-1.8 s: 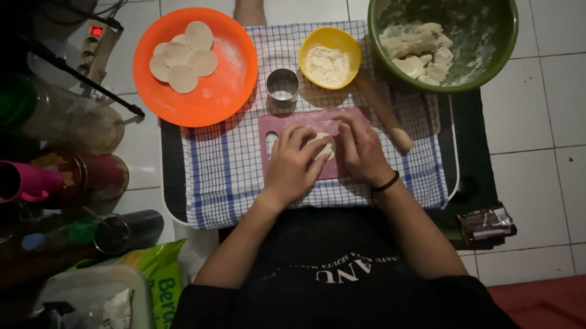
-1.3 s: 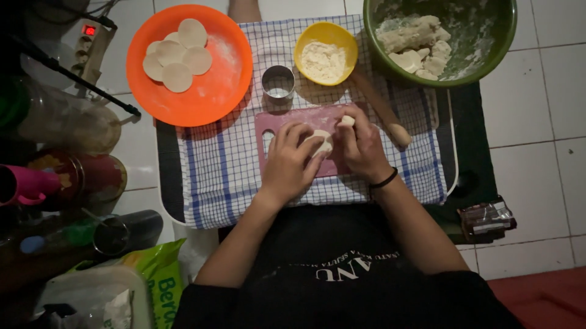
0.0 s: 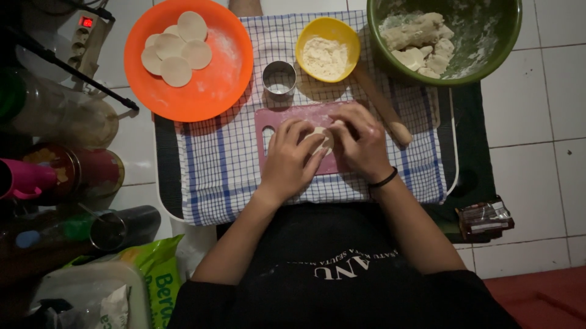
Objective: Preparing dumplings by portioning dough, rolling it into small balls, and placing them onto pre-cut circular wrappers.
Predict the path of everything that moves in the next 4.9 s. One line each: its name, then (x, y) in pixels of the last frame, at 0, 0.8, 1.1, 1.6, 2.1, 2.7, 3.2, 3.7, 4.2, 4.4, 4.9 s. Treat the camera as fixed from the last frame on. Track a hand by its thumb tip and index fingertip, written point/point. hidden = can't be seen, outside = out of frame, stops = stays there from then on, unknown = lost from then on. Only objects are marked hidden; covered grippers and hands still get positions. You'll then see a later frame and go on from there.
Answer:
round dough wrapper: (317, 141) (317, 141) (317, 141) (317, 141) (318, 140) (317, 139) (271, 99) (226, 61) (218, 53) (201, 55) (201, 55)
dough trimming scrap: (337, 126) (383, 130) hidden hidden hidden hidden hidden hidden hidden hidden hidden
left hand: (325, 151)/(323, 138) (327, 150)/(325, 136) (323, 151)/(321, 137) (327, 148)/(324, 134) (329, 152)/(319, 125) (318, 154)/(316, 121) (256, 111)/(251, 100) (210, 63)/(206, 58) (212, 43)/(210, 26) (275, 60)/(274, 48) (374, 16)/outside
right hand: (329, 123)/(328, 116) (369, 113)/(363, 101) (423, 63)/(421, 52) (392, 84)/(384, 82) (328, 140)/(328, 128) (327, 140)/(323, 136) (279, 93)/(274, 86) (236, 53)/(237, 51) (270, 77)/(260, 62) (312, 97)/(306, 89) outside

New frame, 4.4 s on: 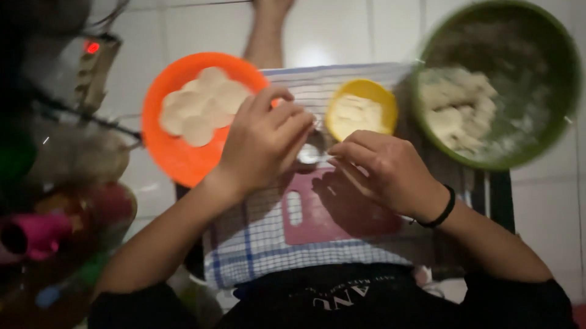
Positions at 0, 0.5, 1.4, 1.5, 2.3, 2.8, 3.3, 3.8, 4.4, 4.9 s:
large dough lump: (455, 89) (455, 89) (468, 35) (477, 30) (459, 84) (471, 89) (467, 88) (460, 87) (470, 84) (472, 84)
small dough ball: hidden hidden hidden hidden hidden hidden hidden (475, 90) (505, 77) (490, 83)
left hand: (309, 124)/(311, 114) (413, 86)/(426, 65) (452, 53)/(466, 23) (467, 44)/(454, 40) (418, 109)/(459, 62) (447, 104)/(449, 91) (445, 105)/(456, 90) (453, 103)/(456, 95) (455, 103)/(459, 80) (452, 99)/(461, 80)
right hand: (340, 161)/(336, 154) (485, 62)/(480, 46) (495, 69)/(504, 27) (483, 77)/(500, 28) (469, 107)/(469, 80) (479, 108)/(483, 82) (475, 101)/(481, 87) (482, 95)/(488, 84) (505, 85)/(516, 66) (489, 90)/(495, 73)

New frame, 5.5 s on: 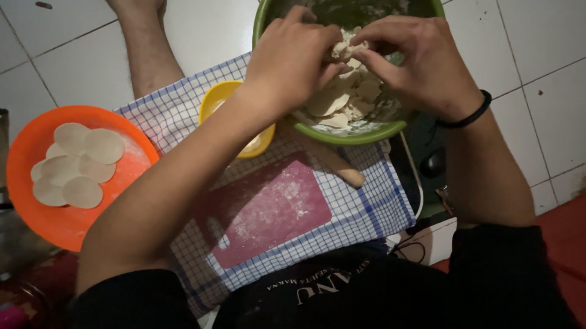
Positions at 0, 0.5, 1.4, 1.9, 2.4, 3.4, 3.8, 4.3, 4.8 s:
large dough lump: (337, 48) (337, 34) hidden hidden (349, 39) stops
small dough ball: (353, 48) (376, 18) (375, 19) (377, 20) (394, 17) (383, 14) (378, 17) (370, 39) hidden
left hand: (335, 64)/(330, 48) (331, 53)/(325, 30) (344, 45)/(371, 9) (322, 60)/(336, 46) (323, 95)/(323, 88) (337, 81)/(341, 71) (349, 75)/(353, 45) (358, 61)/(377, 32) (344, 32)/(349, 3)
right hand: (359, 56)/(354, 39) (380, 17)/(382, 11) (381, 19)/(386, 8) (385, 11)/(388, 13) (397, 18)/outside (386, 23)/(391, 3) (379, 33)/(386, 10) (357, 55)/outside (373, 91)/(370, 76)

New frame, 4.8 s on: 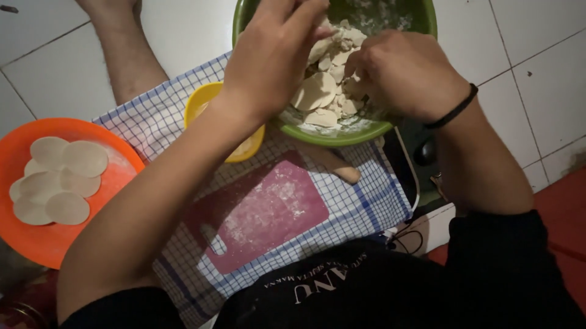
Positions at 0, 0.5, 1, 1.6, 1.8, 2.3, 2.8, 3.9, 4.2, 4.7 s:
left hand: (324, 29)/outside (321, 20)/(319, 5) (330, 26)/(316, 19) (328, 31)/(331, 19) (331, 37)/(326, 24) (331, 31)/(325, 25) (334, 31)/(323, 29) (329, 37)/(322, 33) stops
right hand: (359, 86)/(355, 71) (340, 86)/(327, 76) (376, 56)/(365, 44) (359, 63)/(359, 50) (360, 63)/(358, 45) (363, 40)/(365, 29) (353, 40)/(358, 29) (345, 57)/(350, 49) (337, 73)/(332, 58) (350, 61)/(351, 53)

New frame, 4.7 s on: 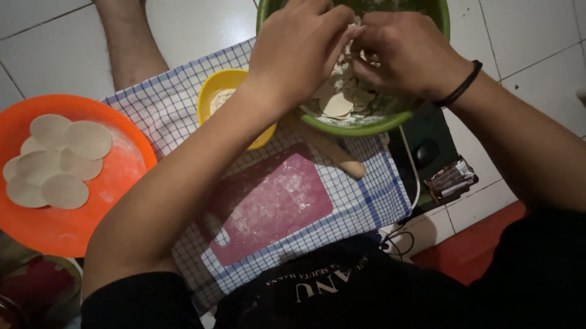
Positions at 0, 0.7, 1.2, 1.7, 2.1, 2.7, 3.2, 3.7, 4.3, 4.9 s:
small dough ball: hidden (357, 32) (360, 33) (351, 53) (343, 72) (261, 220) (267, 210) (277, 210) (280, 205) (276, 208)
left hand: (349, 28)/(340, 25) (356, 34)/(347, 24) (357, 26)/(342, 20) (355, 34)/(346, 21) (351, 86)/(358, 46) (272, 217)/(268, 201) (273, 208)/(272, 199) (277, 214)/(276, 204) (289, 219)/(281, 202) (288, 219)/(280, 197)
right hand: (363, 58)/(364, 50) (356, 42)/(361, 24) (361, 46)/(361, 39) (372, 62)/(361, 56) (368, 66)/(368, 46) (275, 217)/(266, 211) (269, 210)/(268, 211) (286, 205)/(281, 198) (289, 192)/(289, 174) (297, 191)/(289, 194)

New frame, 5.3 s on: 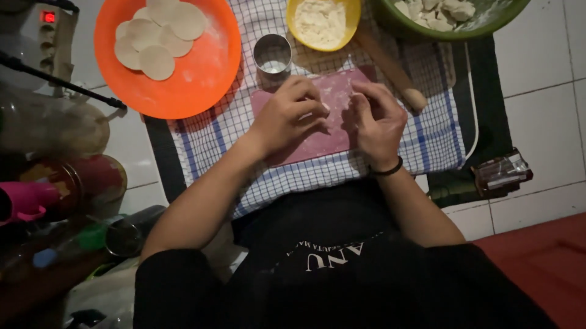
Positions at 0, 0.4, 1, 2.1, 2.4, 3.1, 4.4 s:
left hand: (330, 120)/(323, 116) (326, 125)/(324, 110) (335, 136)/(314, 110) (318, 106)/(311, 105) (320, 114)/(316, 107) (318, 138)/(323, 92) (320, 140)/(327, 91)
right hand: (354, 93)/(352, 83) (357, 93)/(350, 84) (346, 101)/(349, 94) (371, 91)/(372, 83) (369, 83)/(367, 76) (327, 120)/(319, 113) (317, 122)/(317, 113)

